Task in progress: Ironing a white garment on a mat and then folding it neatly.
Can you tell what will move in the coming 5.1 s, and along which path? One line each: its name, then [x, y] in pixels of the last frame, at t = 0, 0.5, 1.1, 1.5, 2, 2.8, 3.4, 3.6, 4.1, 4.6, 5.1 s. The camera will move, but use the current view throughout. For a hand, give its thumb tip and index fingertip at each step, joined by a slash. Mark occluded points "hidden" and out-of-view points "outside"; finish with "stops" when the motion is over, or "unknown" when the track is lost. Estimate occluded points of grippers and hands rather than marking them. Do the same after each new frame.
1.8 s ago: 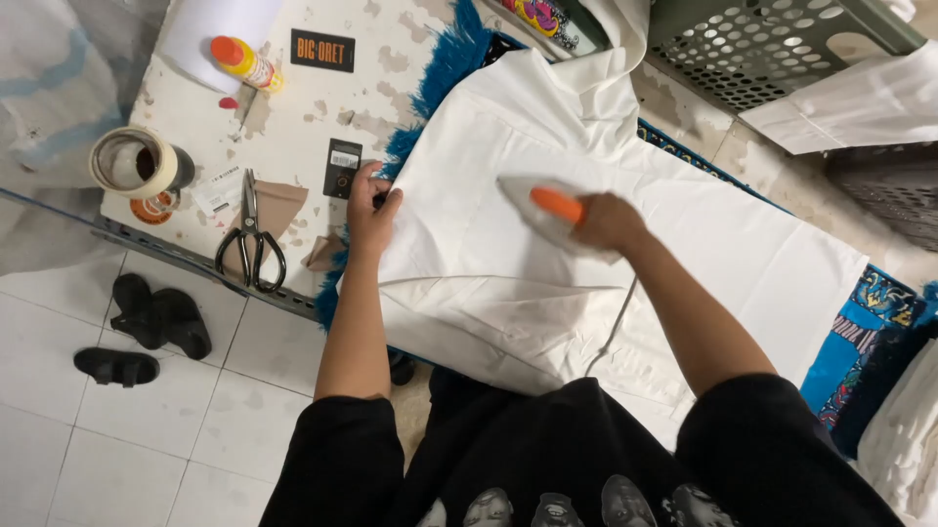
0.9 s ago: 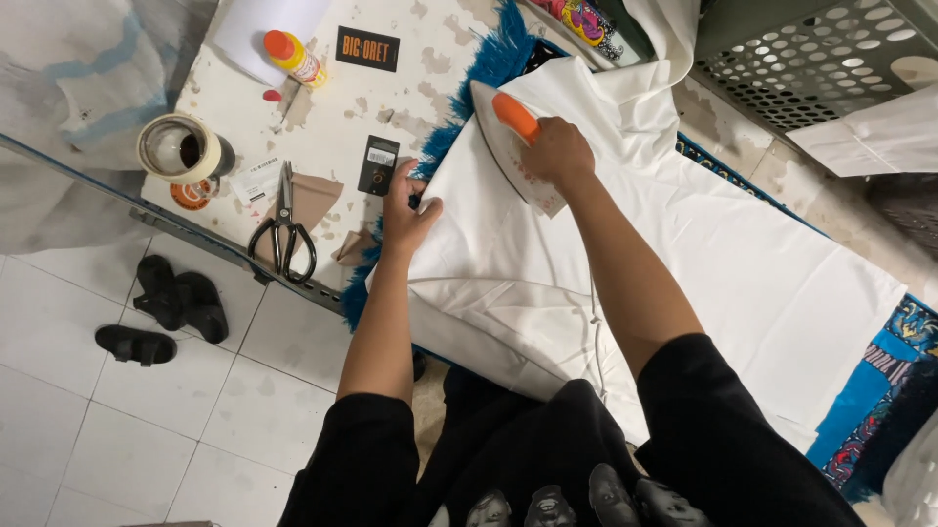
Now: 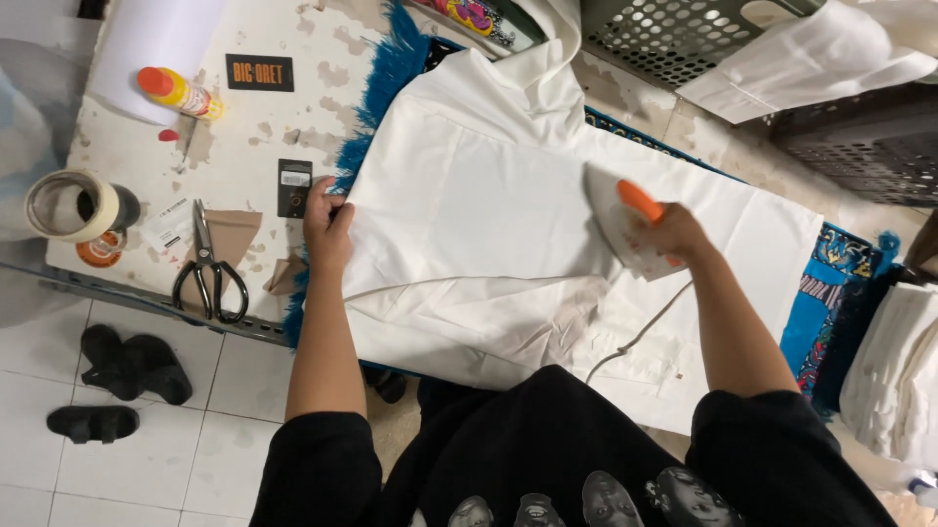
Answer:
iron with orange handle: [635, 220] [746, 276] [666, 179] [687, 200] [656, 282] [681, 192] [740, 295] [826, 283] [800, 345] [887, 351] [874, 414]
left hand: [352, 206]/[333, 178] [444, 208]/[448, 178] [514, 235]/[490, 194] [514, 234]/[485, 191] [507, 233]/[478, 192] [508, 234]/[481, 192] [506, 236]/[479, 194] [510, 236]/[481, 193] [500, 223]/[474, 178] [618, 383]/[615, 346] [588, 438]/[587, 416]
right hand: [641, 231]/[646, 225] [737, 282]/[740, 276] [648, 182]/[658, 166] [673, 206]/[674, 193] [650, 294]/[642, 289] [663, 196]/[669, 187] [718, 303]/[723, 291] [795, 283]/[804, 281] [771, 352]/[772, 338] [836, 345]/[853, 340] [811, 389]/[827, 398]

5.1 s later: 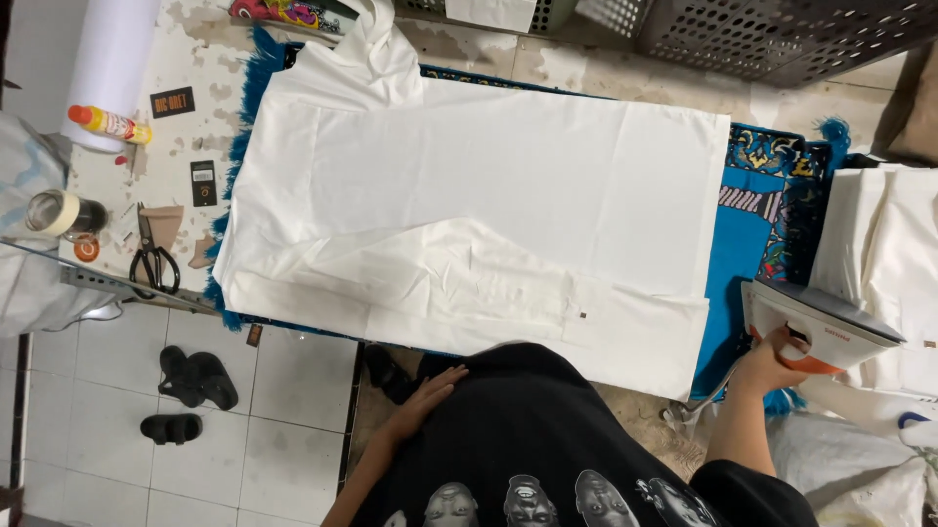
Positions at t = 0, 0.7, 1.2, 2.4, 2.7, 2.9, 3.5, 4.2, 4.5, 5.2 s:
white long-sleeved garment: [476, 227] [476, 227] [456, 263] [435, 263] [430, 264] [424, 268] [412, 265] [411, 253] [407, 259] [449, 268]
iron with orange handle: [813, 328] [759, 335] stops
left hand: [450, 388]/[467, 373] [323, 205]/[321, 193] [340, 118]/[322, 75] [258, 263]/[255, 256] [277, 297]/[272, 294] [272, 292]/[267, 293] [260, 278]/[252, 288] [277, 292]/[267, 290] [267, 289]/[243, 285] [151, 331]/[169, 320]
right hand: [784, 325]/[813, 335] [666, 340]/[670, 338] [666, 169]/[660, 151] [638, 351]/[631, 351] [626, 375]/[618, 355] [625, 380]/[621, 356] [647, 380]/[661, 337] [610, 393]/[639, 369] [643, 395]/[651, 364] [586, 324]/[617, 304]

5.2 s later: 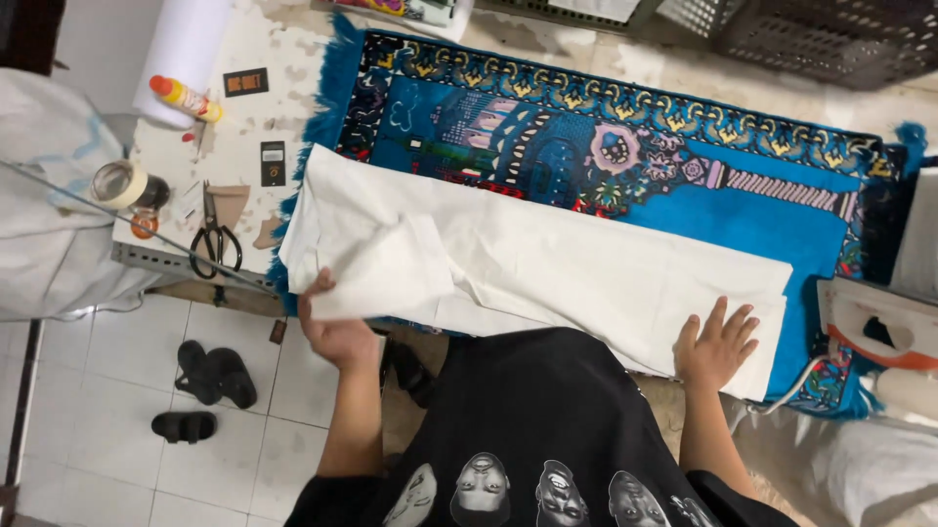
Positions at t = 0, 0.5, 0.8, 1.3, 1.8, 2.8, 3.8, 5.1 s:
white long-sleeved garment: [528, 271] [517, 262] [516, 273] [501, 272] [493, 252] [509, 258] stops
left hand: [307, 299]/[325, 290] [301, 249]/[299, 244] [326, 180]/[310, 183] [314, 175]/[304, 179] [289, 165]/[287, 157] [333, 188]/[299, 164] [389, 184]/[345, 167] [510, 303]/[507, 265]
right hand: [696, 317]/[723, 300] [691, 293]/[720, 289] [700, 247]/[708, 254] [725, 234]/[727, 252] [722, 242]/[739, 232] [718, 261]/[757, 250] [715, 260]/[738, 236] [712, 335]/[748, 317]

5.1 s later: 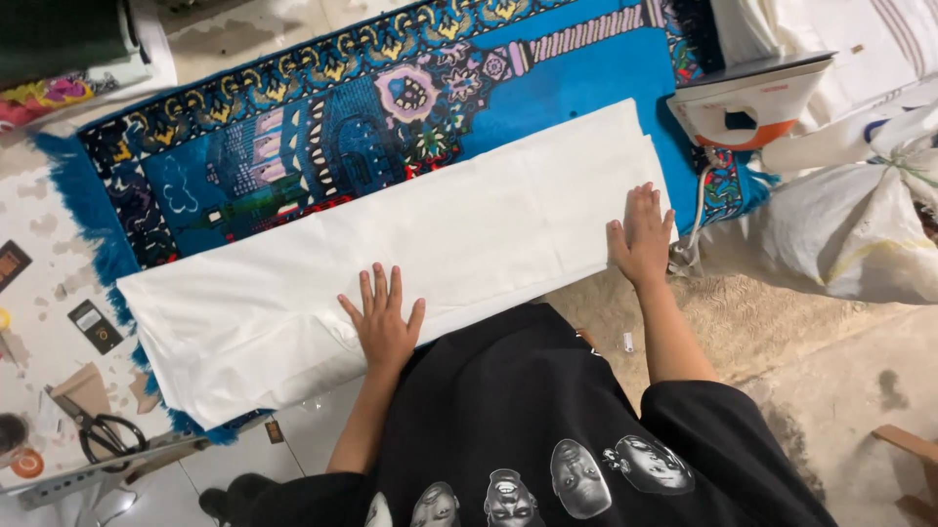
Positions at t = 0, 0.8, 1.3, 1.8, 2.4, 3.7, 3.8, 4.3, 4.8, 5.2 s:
white spray bottle: [821, 148] [764, 226] [575, 277] [434, 292] [322, 311] [795, 203] [800, 182] [799, 179] [813, 155] [813, 155]
left hand: [422, 301]/[397, 269] [358, 360]/[325, 339] [280, 349]/[244, 338] [259, 364]/[224, 350] [233, 373]/[202, 364] [482, 219]/[465, 181] [495, 208]/[468, 167] [523, 219]/[498, 171] [455, 276]/[429, 245] [406, 304]/[369, 288]
right hand: [612, 221]/[633, 187] [815, 214]/[823, 214] [554, 274]/[565, 261] [422, 300]/[425, 287] [318, 324]/[309, 307] [863, 165]/[835, 176] [873, 144]/[857, 171] [819, 147]/[868, 148] [766, 200]/[810, 195] [697, 140]/[763, 132]

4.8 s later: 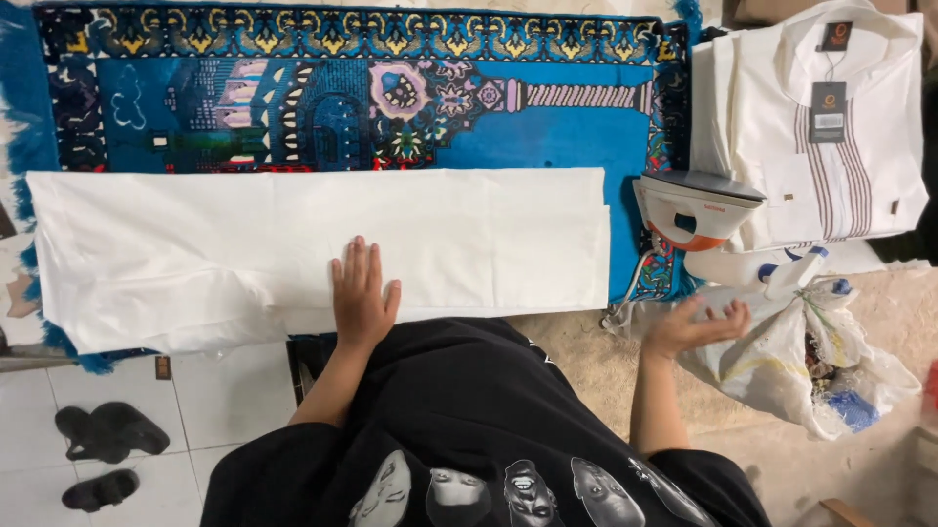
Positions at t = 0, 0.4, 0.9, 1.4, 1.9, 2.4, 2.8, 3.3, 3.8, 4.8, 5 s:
white long-sleeved garment: [322, 252] [322, 252] [322, 252] [322, 252] [322, 252] [322, 252] [322, 252] [332, 228] [345, 225] [321, 231] [321, 231]
iron with orange handle: [695, 212] [696, 197] [543, 231] [442, 219] [527, 209] [565, 204] [657, 197] [675, 178] [690, 175] [690, 181] [647, 188]
left hand: [396, 281]/[378, 244] [342, 295]/[308, 270] [323, 278]/[297, 249] [317, 226]/[299, 188] [297, 219]/[270, 182] [279, 216]/[266, 185] [362, 237]/[343, 192] [550, 266]/[543, 266] [580, 202]/[608, 209] [599, 240]/[597, 194] [527, 237]/[523, 200]
right hand: [701, 288]/[739, 294] [658, 214]/[715, 226] [554, 239]/[565, 234] [447, 219]/[469, 223] [534, 199]/[544, 207] [571, 196]/[597, 208] [666, 186]/[688, 198] [681, 176]/[698, 190] [695, 184]/[706, 201] [695, 188]/[702, 205] [642, 190]/[660, 196]

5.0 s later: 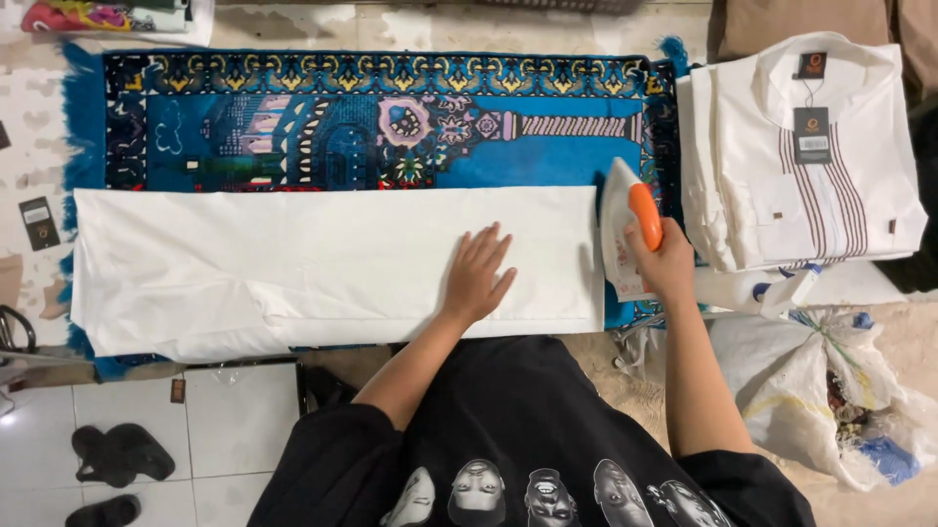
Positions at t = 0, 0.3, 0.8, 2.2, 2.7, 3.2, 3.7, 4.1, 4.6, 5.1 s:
iron with orange handle: [630, 228] [494, 233] [520, 201] [243, 193] [204, 197] [419, 201] [591, 191] [574, 191] [421, 172] [294, 171]
left hand: [515, 271]/[512, 237] [438, 293]/[411, 260] [378, 304]/[359, 270] [118, 217]/[103, 212] [126, 220]/[116, 218] [137, 222]/[121, 216] [367, 291]/[346, 258] [384, 306]/[358, 277] [238, 306]/[207, 299] [234, 309]/[195, 315]
right hand: [625, 230]/[645, 236] [507, 239]/[512, 218] [527, 210]/[536, 184] [254, 194]/[256, 177] [223, 190]/[218, 177] [431, 212]/[433, 181] [602, 197]/[610, 173] [585, 195]/[585, 173] [425, 174]/[427, 153] [298, 168]/[301, 148]

